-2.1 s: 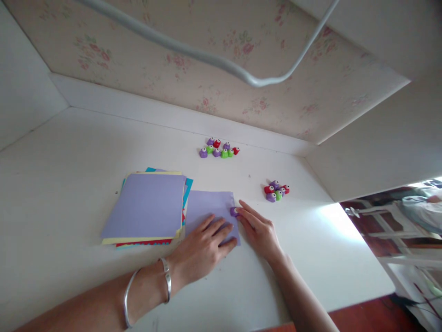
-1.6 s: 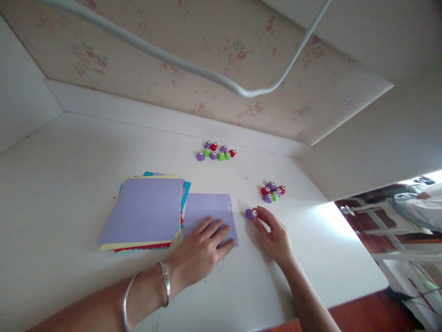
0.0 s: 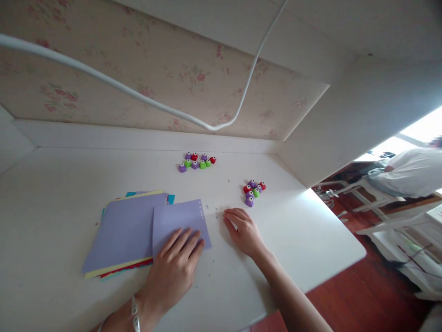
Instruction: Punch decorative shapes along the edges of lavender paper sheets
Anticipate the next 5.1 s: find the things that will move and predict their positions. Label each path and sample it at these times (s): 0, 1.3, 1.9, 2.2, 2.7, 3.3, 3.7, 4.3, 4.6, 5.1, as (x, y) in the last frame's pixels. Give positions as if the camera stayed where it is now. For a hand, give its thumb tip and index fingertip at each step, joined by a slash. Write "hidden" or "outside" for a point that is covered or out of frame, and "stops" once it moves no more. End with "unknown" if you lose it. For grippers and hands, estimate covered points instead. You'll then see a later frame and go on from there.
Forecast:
red craft punch: (213, 160) (213, 160) (218, 165) (221, 179) (210, 213) (211, 213) (210, 215) (208, 215) stops
left hand: (193, 254)/(205, 243) (199, 252)/(206, 236) (201, 255)/(206, 236) (199, 253)/(206, 236) (198, 251)/(207, 235) (199, 250)/(208, 236) (199, 250)/(207, 236) (201, 249)/(208, 236) stops
right hand: (227, 219)/(221, 216) (224, 173)/(217, 168) (221, 165)/(218, 166) (224, 180)/(222, 179) (214, 214)/(210, 210) (215, 213)/(211, 209) (214, 214)/(209, 210) (212, 216)/(208, 211) (210, 217)/(208, 212) (212, 214)/(212, 207)

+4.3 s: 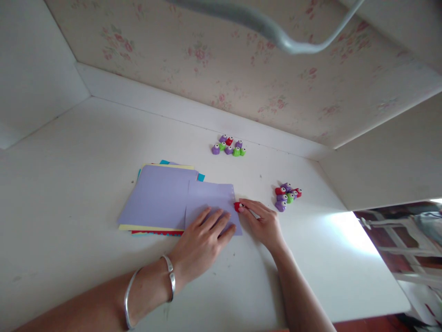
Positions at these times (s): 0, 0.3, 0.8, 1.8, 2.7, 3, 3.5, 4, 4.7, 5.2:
red craft punch: (238, 207) (237, 206) (236, 206) (236, 207) (237, 207) (237, 206) (237, 207) (239, 208) (261, 206) (277, 215)
right hand: (242, 208)/(238, 202) (240, 209)/(238, 203) (243, 206)/(242, 198) (236, 206)/(242, 210) (235, 205)/(250, 215) (235, 206)/(250, 214) (235, 207)/(249, 215) (241, 204)/(246, 207) (262, 211)/(257, 202) (284, 216)/(277, 202)

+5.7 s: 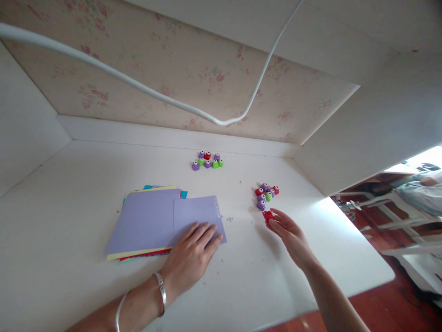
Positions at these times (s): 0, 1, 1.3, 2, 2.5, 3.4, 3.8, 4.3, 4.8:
red craft punch: (269, 218) (269, 205) stops
green craft punch: (221, 163) (221, 163) (221, 163) (226, 169) (228, 206) (225, 219) stops
right hand: (272, 219)/(269, 210) (277, 202)/(277, 200) (242, 189)/(238, 187) (228, 171)/(226, 168) (231, 203)/(231, 201) (230, 223)/(226, 215) stops

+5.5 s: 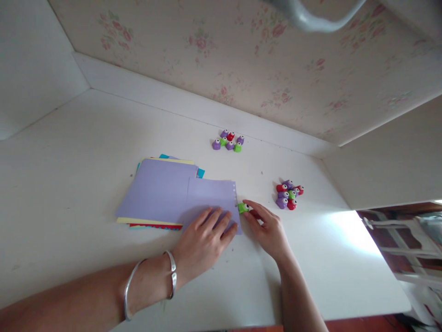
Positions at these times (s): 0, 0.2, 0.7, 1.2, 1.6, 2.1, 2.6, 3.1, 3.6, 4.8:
right hand: (246, 213)/(242, 203) (245, 213)/(242, 203) (245, 214)/(242, 204) (246, 213)/(243, 204) (245, 214)/(242, 204) (246, 214)/(242, 205) (244, 216)/(241, 206) (241, 217)/(237, 206) (245, 207)/(248, 216) (241, 208)/(245, 215)

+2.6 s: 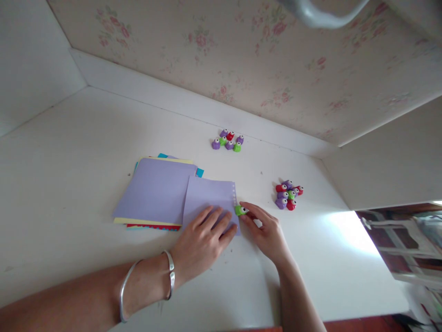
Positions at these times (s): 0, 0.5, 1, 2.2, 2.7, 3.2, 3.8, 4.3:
right hand: (244, 216)/(240, 206) (240, 218)/(236, 206) (245, 207)/(247, 216) (241, 208)/(244, 215) (243, 207)/(244, 213) (237, 207)/(252, 219) stops

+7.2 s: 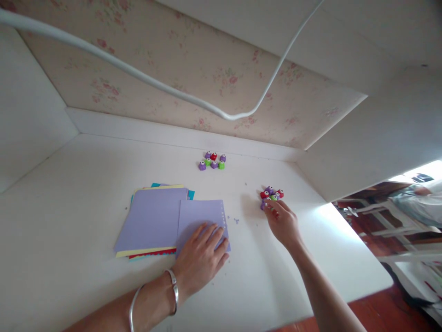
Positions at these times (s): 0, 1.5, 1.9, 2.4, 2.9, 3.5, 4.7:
lavender paper sheet with punched edge: (202, 226) (201, 228) (202, 227) (203, 221) (203, 219) stops
green craft punch: (221, 165) (236, 193) (239, 212) (235, 214) (234, 217) (234, 216) (230, 218)
left hand: (227, 254)/(227, 241) (218, 252)/(229, 240) (224, 253)/(226, 239) (215, 245)/(223, 236) (217, 247)/(223, 233) (218, 246)/(223, 231) (217, 245)/(224, 227)
right hand: (267, 206)/(264, 202) (236, 193)/(236, 185) (240, 214)/(239, 207) (237, 217)/(237, 208) (237, 219)/(235, 210) (238, 220)/(237, 210) (233, 222)/(231, 215)

